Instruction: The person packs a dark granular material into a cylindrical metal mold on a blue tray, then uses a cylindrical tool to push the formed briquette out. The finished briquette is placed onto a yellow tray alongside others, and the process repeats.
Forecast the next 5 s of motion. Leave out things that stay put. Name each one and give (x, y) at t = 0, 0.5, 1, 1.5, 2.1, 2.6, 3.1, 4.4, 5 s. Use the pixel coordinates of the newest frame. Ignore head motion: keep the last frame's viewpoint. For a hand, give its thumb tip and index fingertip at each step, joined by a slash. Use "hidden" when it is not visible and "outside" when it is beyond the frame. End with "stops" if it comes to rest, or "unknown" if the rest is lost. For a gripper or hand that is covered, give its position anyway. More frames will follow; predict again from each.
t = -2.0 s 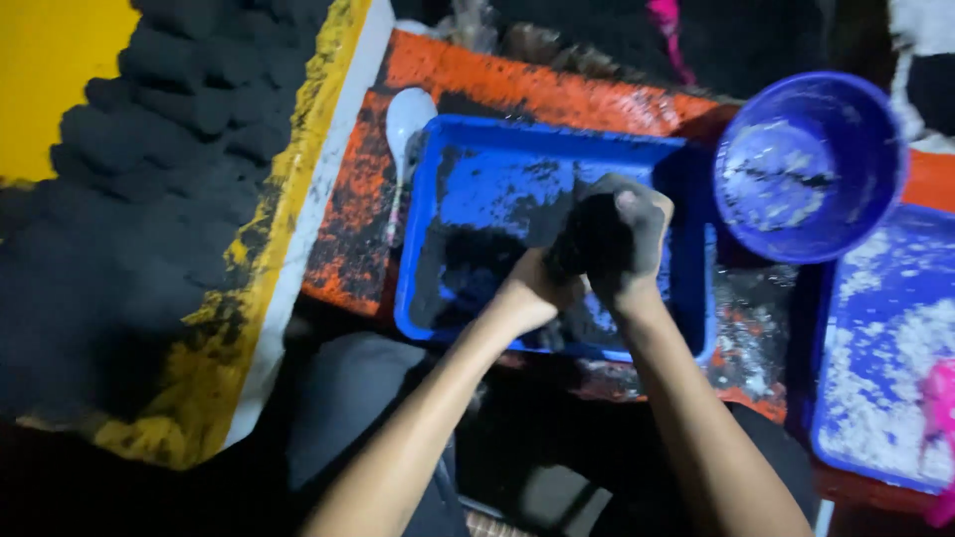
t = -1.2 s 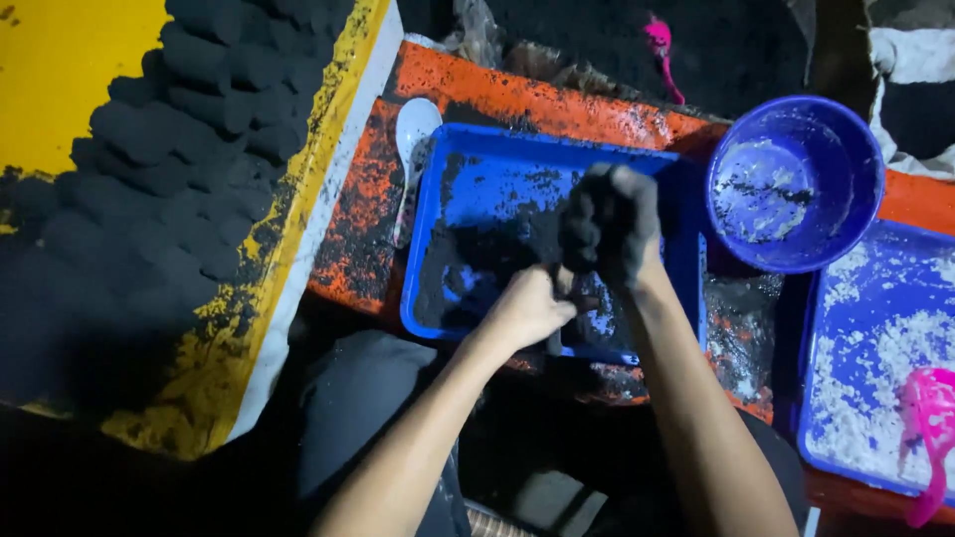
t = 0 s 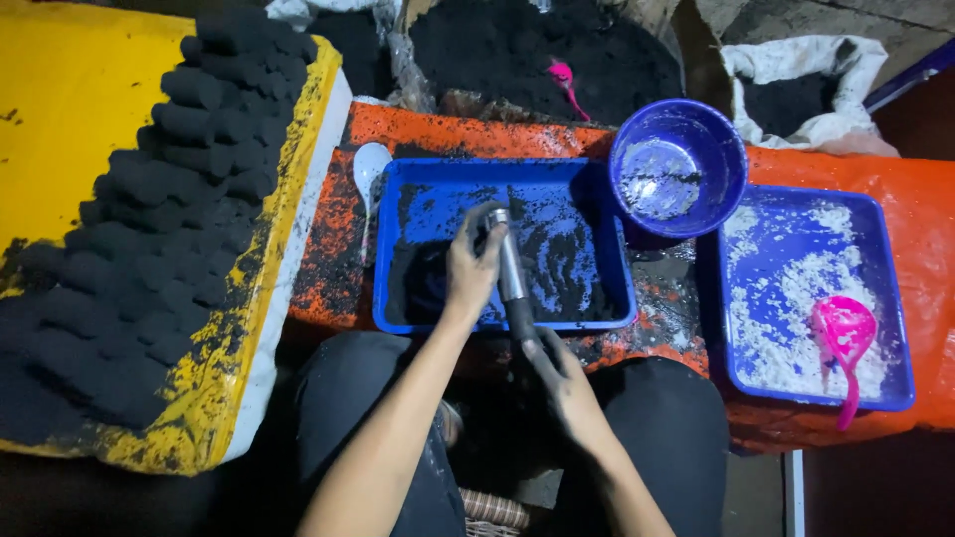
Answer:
cylindrical metal mold: (507, 257) (503, 249) (501, 243) (502, 238) (502, 259) (497, 255) (487, 255) (505, 262) (502, 258)
dark cylindrical plunger: (522, 328) (528, 317) (527, 313) (523, 308) (526, 322) (524, 319) (514, 310) (525, 311) (527, 309)
left hand: (503, 229)/(495, 209) (494, 216)/(487, 208) (503, 215)/(495, 197) (510, 210)/(487, 211) (526, 234)/(514, 247) (523, 231)/(512, 244) (512, 231)/(504, 245) (529, 239)/(515, 250) (416, 226)/(452, 218)
right hand: (524, 342)/(519, 331) (531, 330)/(515, 332) (529, 325)/(516, 319) (514, 324)/(518, 312) (511, 336)/(521, 355) (512, 332)/(515, 354) (503, 316)/(509, 329) (497, 296)/(509, 305) (504, 293)/(510, 302)

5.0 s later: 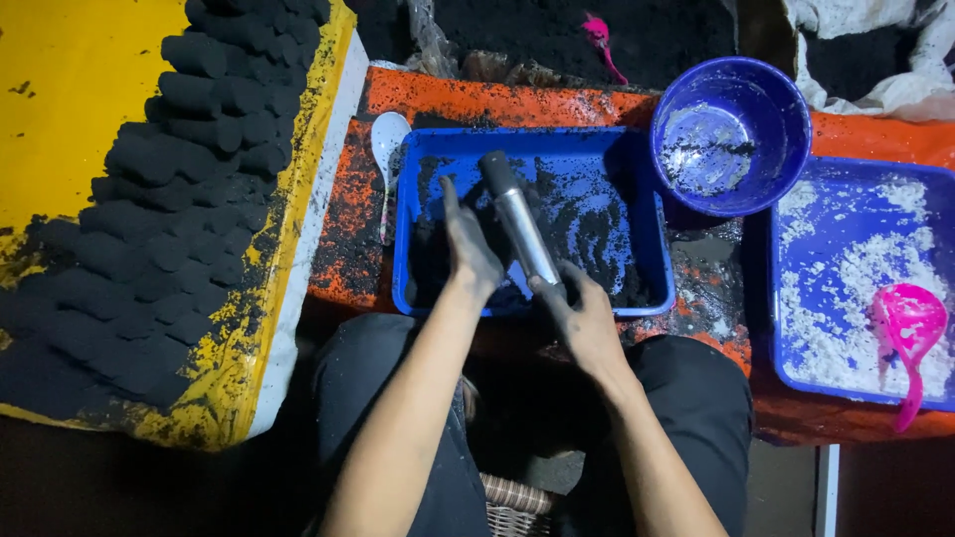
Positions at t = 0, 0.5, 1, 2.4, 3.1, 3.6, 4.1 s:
cylindrical metal mold: (527, 237) (508, 254) (504, 253) (503, 252) (578, 226) stops
dark cylindrical plunger: (554, 294) (541, 304) (540, 302) (538, 302) (597, 285) stops
black cylindrical briquette: (497, 172) (472, 193) (470, 191) (464, 188) (475, 185) (496, 181) (493, 183)
left hand: (434, 200)/(473, 191) (456, 145)/(480, 161) (461, 143)/(476, 162) (447, 138)/(464, 159) (491, 170)/(478, 157) (524, 177)/(497, 160) (521, 182)/(480, 168)
right hand: (528, 276)/(535, 285) (514, 292)/(523, 307) (508, 292)/(521, 304) (515, 294)/(520, 307) (574, 268)/(578, 278) (573, 265)/(579, 285) (569, 264)/(575, 276)

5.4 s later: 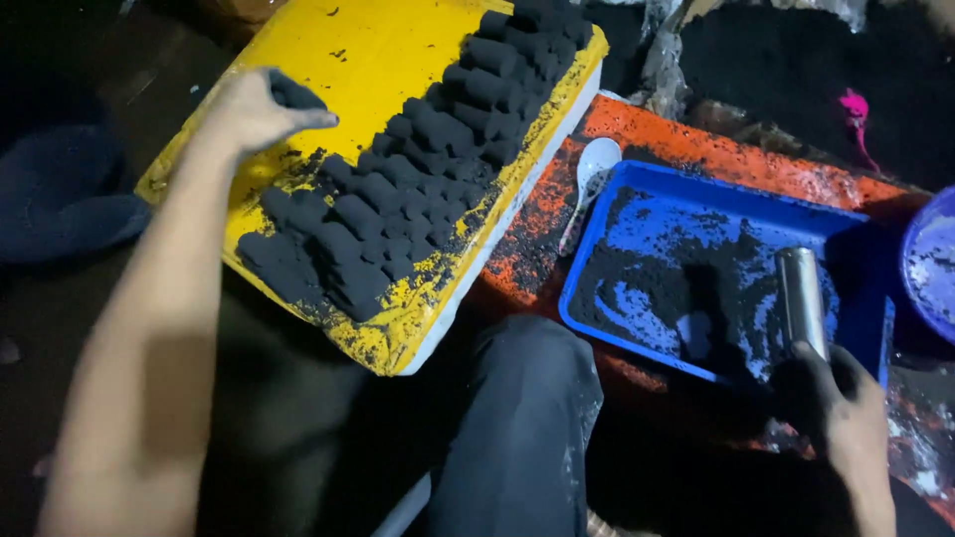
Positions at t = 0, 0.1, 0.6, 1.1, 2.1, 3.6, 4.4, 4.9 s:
cylindrical metal mold: (801, 303) (798, 302) (798, 296) (795, 300) (806, 299) (717, 283) (740, 292) (803, 305)
dark cylindrical plunger: hidden hidden hidden hidden hidden (737, 349) (827, 346) (945, 365)
black cylindrical briquette: (295, 97) (296, 112) (344, 135) (347, 137) (367, 172) hidden hidden hidden
left hand: (334, 123)/(302, 99) (332, 130)/(284, 94) (361, 150)/(331, 126) (358, 151)/(331, 130) (444, 49)/(409, 43) (738, 244)/(684, 238) (718, 262)/(684, 277) (766, 283)/(749, 254)
right hand: (797, 342)/(789, 356) (796, 340)/(798, 350) (792, 330)/(796, 341) (790, 333)/(804, 344) (800, 342)/(801, 344) (736, 369)/(739, 376) (816, 362)/(905, 353) outside

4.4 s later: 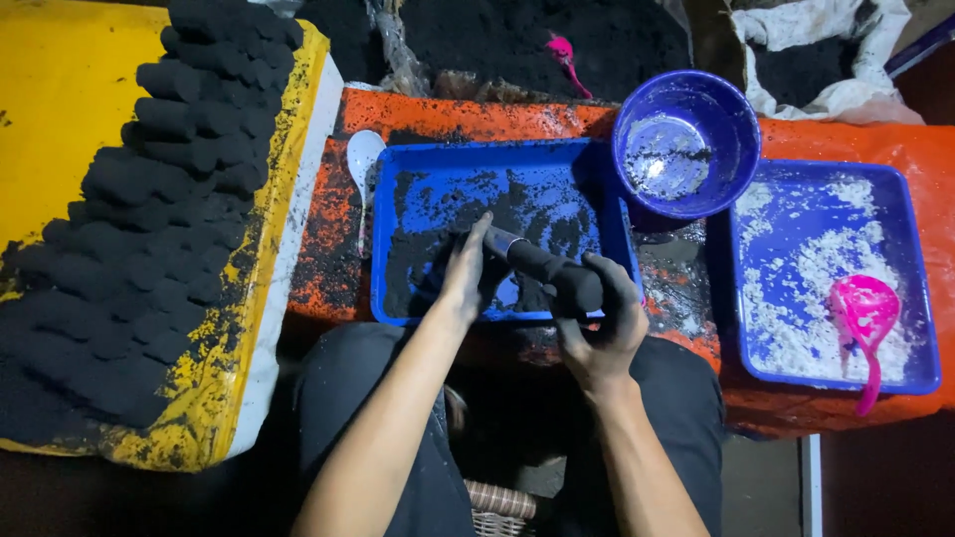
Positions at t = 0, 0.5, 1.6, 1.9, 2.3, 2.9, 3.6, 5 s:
cylindrical metal mold: (500, 243) (546, 237) (464, 286) (468, 252) (451, 248) (382, 232) (335, 193) (339, 193)
dark cylindrical plunger: (552, 270) (643, 247) (585, 262) (575, 249) (570, 245) (632, 232) (518, 236) (460, 254)
left hand: (484, 221)/(474, 241) (515, 228)/(500, 206) (498, 327)/(505, 297) (476, 273)/(495, 238) (453, 267)/(477, 243) (403, 239)/(383, 222) (396, 175)/(362, 173) (396, 174)/(341, 175)
right hand: (552, 286)/(598, 255) (717, 244)/(702, 259) (656, 246)/(656, 226) (636, 230)/(632, 243) (620, 246)/(623, 227) (681, 244)/(690, 245) (567, 269)/(575, 249) (511, 269)/(499, 240)

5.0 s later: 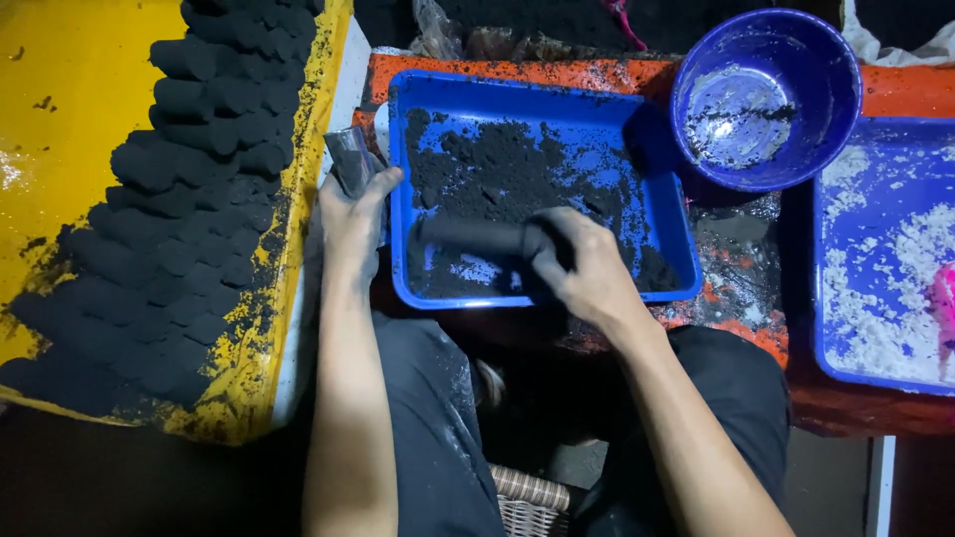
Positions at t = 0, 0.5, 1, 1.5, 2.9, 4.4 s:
cylindrical metal mold: (354, 173) (353, 171) (355, 170) (367, 171) (369, 163) (377, 174)
dark cylindrical plunger: (485, 237) (477, 261) (482, 273) (472, 185) (479, 211) (601, 153)
blue tray with dark powder: (537, 192) (535, 190) (538, 192) (547, 202) (554, 194) (560, 205)
left hand: (411, 150)/(357, 152) (412, 154)/(364, 153) (413, 153)/(372, 152) (419, 165)/(395, 166) (421, 151)/(397, 170) (433, 172)/(406, 177)
right hand: (542, 255)/(529, 221) (527, 259)/(516, 228) (533, 267)/(523, 236) (503, 221)/(517, 180) (513, 240)/(532, 203) (606, 180)/(627, 168)

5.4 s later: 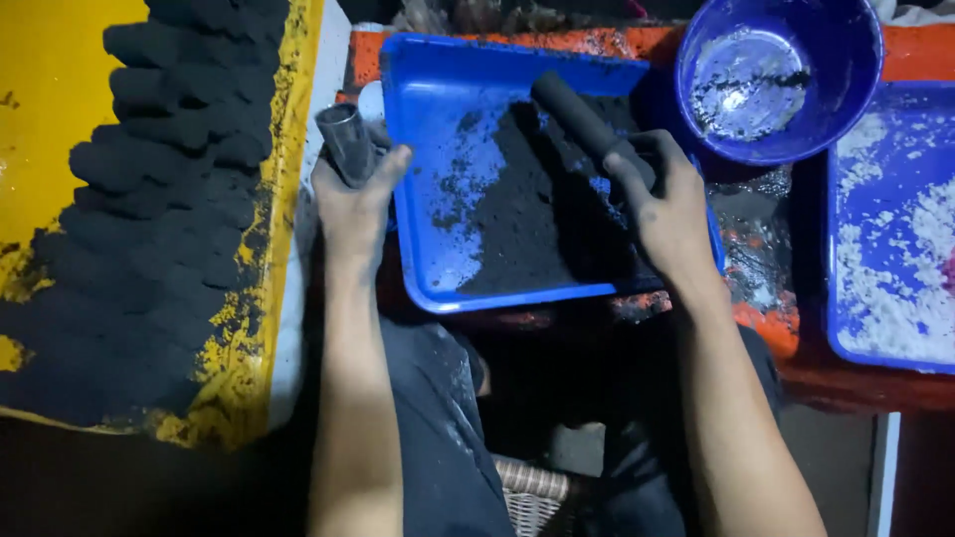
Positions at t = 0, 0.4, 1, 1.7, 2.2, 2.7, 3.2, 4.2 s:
cylindrical metal mold: (348, 146) (353, 132) (354, 135) (355, 134) (360, 127) (381, 166) (393, 175) (396, 174)
dark cylindrical plunger: (585, 127) (491, 220) (473, 188) (500, 215) (552, 157) (435, 179) (429, 194) (429, 194)
left hand: (421, 145)/(394, 139) (420, 126)/(392, 136) (421, 120)/(392, 132) (417, 114)/(395, 128) (419, 129)/(400, 120) (438, 161)/(393, 149) (443, 198)/(385, 155) (429, 205)/(376, 158)
right hand: (614, 160)/(621, 153) (549, 252)/(555, 196) (508, 238)/(527, 219) (549, 247)/(557, 228) (579, 204)/(606, 184) (448, 254)/(463, 214) (453, 263)/(443, 272) (535, 180)/(530, 172)

